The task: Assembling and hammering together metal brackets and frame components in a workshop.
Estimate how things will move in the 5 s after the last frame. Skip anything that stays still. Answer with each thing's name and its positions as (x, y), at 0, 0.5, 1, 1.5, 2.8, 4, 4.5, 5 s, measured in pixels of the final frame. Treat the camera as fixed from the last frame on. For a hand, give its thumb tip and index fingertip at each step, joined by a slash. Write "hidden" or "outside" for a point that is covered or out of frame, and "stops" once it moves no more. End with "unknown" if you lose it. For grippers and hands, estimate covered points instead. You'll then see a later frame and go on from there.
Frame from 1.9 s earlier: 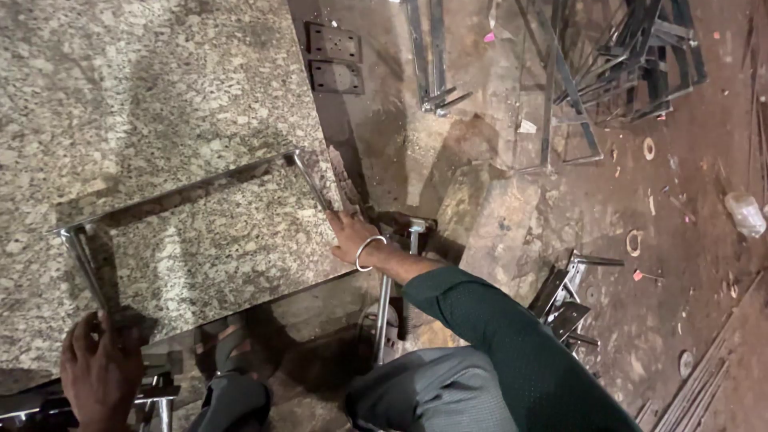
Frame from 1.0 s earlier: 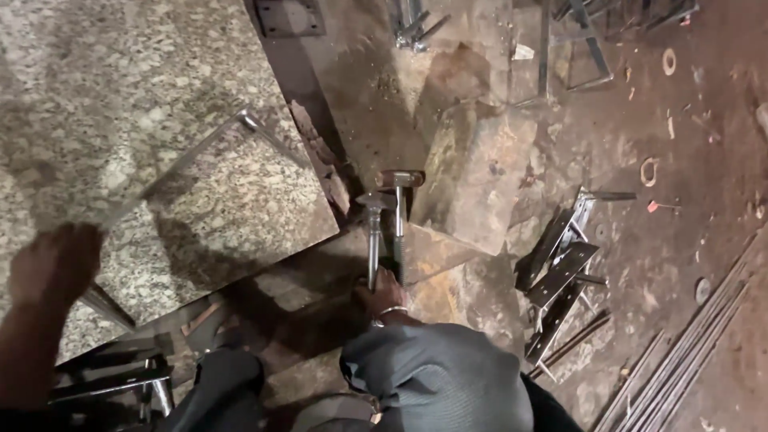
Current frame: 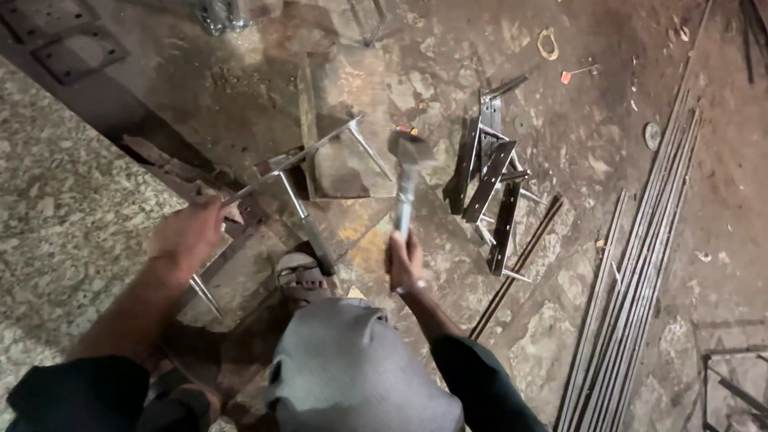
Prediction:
flat steel bracket with two end rods: (266, 180) (260, 186) (187, 162) outside outside (39, 371) (109, 353) (104, 365)
hammer with steel handle: (406, 198) (403, 191) (338, 230) (263, 248) (266, 291) stops
left hand: (224, 213)/(215, 211) (222, 217)/(210, 217) (145, 205)/(139, 209) (155, 293)/(145, 301) outside outside outside outside
right hand: (396, 233)/(390, 235) (393, 215)/(386, 229) (349, 260)/(356, 263) (319, 265)/(325, 251) (199, 257)/(151, 224) (128, 187)/(127, 179) (184, 195)/(145, 167) (191, 198)/(137, 181)

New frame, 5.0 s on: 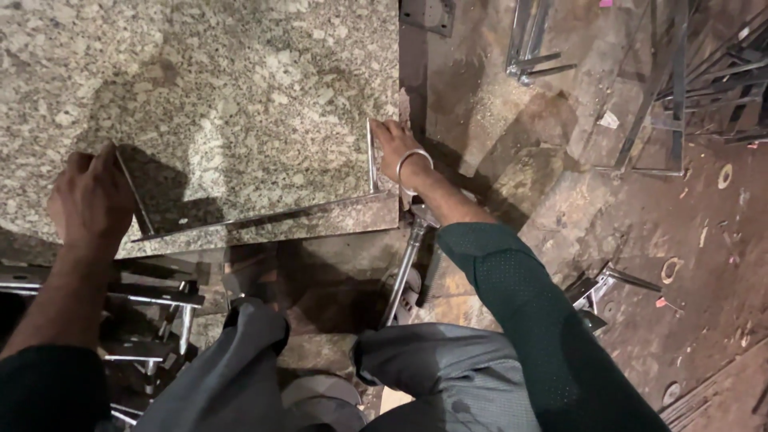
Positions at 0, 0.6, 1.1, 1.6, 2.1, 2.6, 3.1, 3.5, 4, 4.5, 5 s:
flat steel bracket with two end rods: (264, 217) (259, 216) (299, 208) (496, 81) (470, 78) outside outside stops
left hand: (114, 164)/(114, 150) (120, 165)/(100, 165) (161, 157)/(162, 164) (216, 197)/(212, 187) (201, 194)/(196, 184) (182, 201)/(181, 191) (98, 238)/(97, 219) outside outside outside outside
right hand: (392, 155)/(374, 116) (372, 145)/(374, 132) (424, 198)/(419, 204) (537, 105)/(527, 121) (454, 151)/(456, 160) (521, 62)/(542, 59) (428, 234)/(408, 201) outside outside outside (402, 169)/(397, 133)

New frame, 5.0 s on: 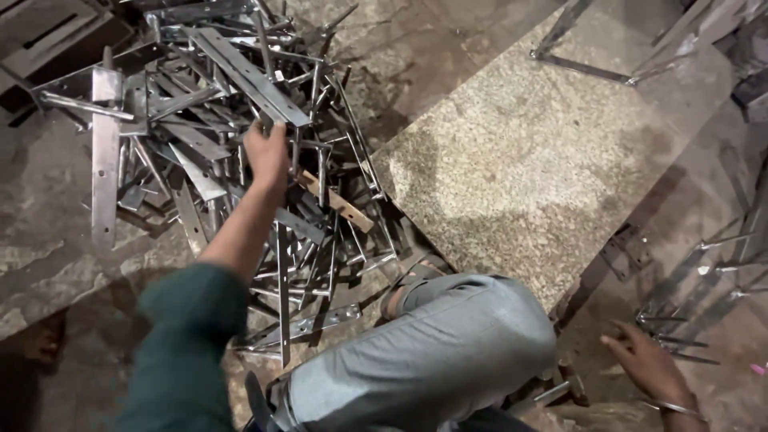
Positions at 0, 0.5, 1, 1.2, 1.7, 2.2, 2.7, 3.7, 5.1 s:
flat steel bracket with two end rods: (246, 74) (249, 80) (211, 58) (232, 50) (494, 152) (560, 232) (608, 229) outside outside
left hand: (283, 129)/(280, 128) (298, 121)/(284, 132) (215, 70)/(234, 100) (198, 112)/(206, 140) (384, 83)/(394, 101) (476, 169)/(473, 181) (473, 148)/(470, 158) (661, 191)/(636, 156) (698, 250)/(656, 207)
right hand: (601, 341)/(610, 323) (597, 338)/(602, 320) (593, 339)/(602, 323) (586, 333)/(592, 316) (588, 298)/(608, 278) (604, 330)/(618, 318) (717, 338)/(716, 329) outside outside

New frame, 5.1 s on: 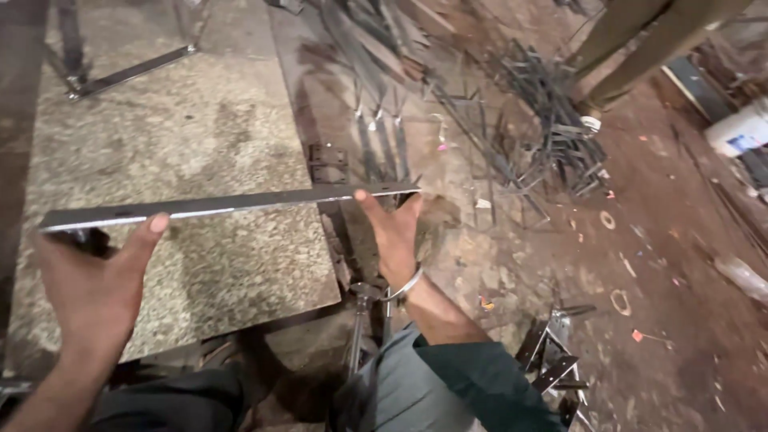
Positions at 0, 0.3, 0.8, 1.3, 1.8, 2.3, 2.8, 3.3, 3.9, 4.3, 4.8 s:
flat steel bracket with two end rods: (246, 203) (285, 202) (306, 194) (304, 185) (265, 203) (341, 233) (350, 221) (356, 217) (328, 230) (323, 228) (371, 211)
left hand: (160, 219)/(108, 226) (151, 222)/(151, 246) (112, 233)/(136, 265) (120, 245)/(156, 268) (137, 279)/(143, 300) (269, 308)/(262, 296) (244, 306)/(259, 289) (221, 310)/(238, 288) (188, 327)/(198, 310) (204, 319)/(169, 283) (231, 260)/(188, 206)
right hand: (360, 193)/(399, 170) (390, 179)/(421, 161) (431, 166)/(455, 151) (285, 261)/(324, 191) (382, 165)/(388, 146) (401, 175)/(388, 179) (389, 191)/(391, 163) (409, 175)/(394, 171) (402, 182)/(392, 184) (400, 182)/(397, 177) (448, 182)/(445, 180)

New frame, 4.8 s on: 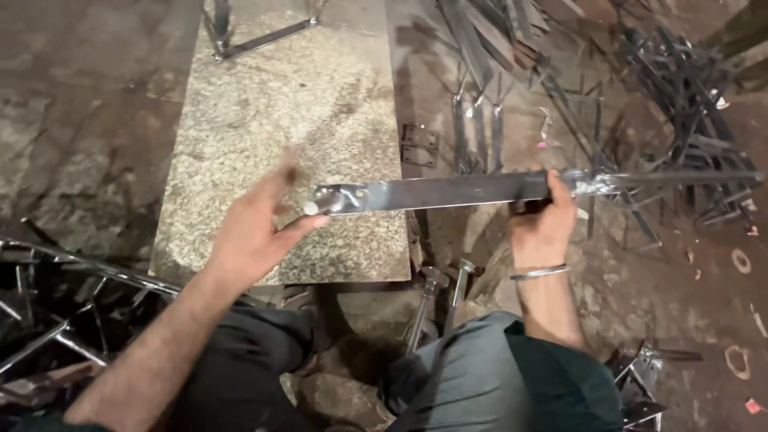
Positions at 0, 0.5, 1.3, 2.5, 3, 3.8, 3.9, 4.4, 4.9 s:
flat steel bracket with two end rods: (462, 191) (462, 191) (468, 189) (454, 199) (448, 196) (430, 184) (427, 189) (393, 172) (387, 169)
left hand: (322, 213)/(294, 154) (323, 224)/(315, 206) (324, 230)/(335, 199) (333, 211)/(332, 234) (322, 219)/(340, 208) (325, 213)/(331, 222) (329, 217)/(334, 229) (306, 213)/(319, 192) (301, 214)/(312, 195)
right hand: (552, 173)/(548, 171) (553, 169)/(543, 168) (563, 164)/(549, 163) (545, 167)/(536, 168) (528, 173)/(524, 170) (503, 159)/(502, 145) (497, 157)/(497, 139) (418, 201)/(448, 142) (400, 215)/(415, 151)

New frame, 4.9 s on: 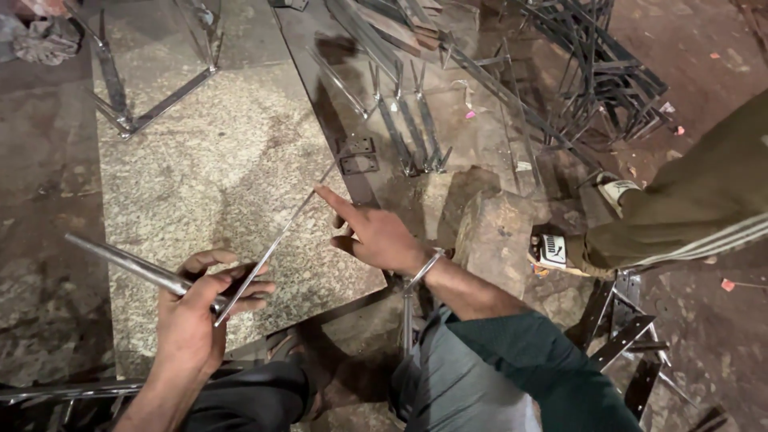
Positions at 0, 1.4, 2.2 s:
flat steel bracket with two end rods: (302, 206) (339, 199) (353, 202)
left hand: (224, 278)/(233, 255) (272, 288)/(281, 272) (286, 299)/(295, 285)
right hand: (332, 245)/(326, 180) (366, 192)/(354, 178) (381, 166)/(362, 179)

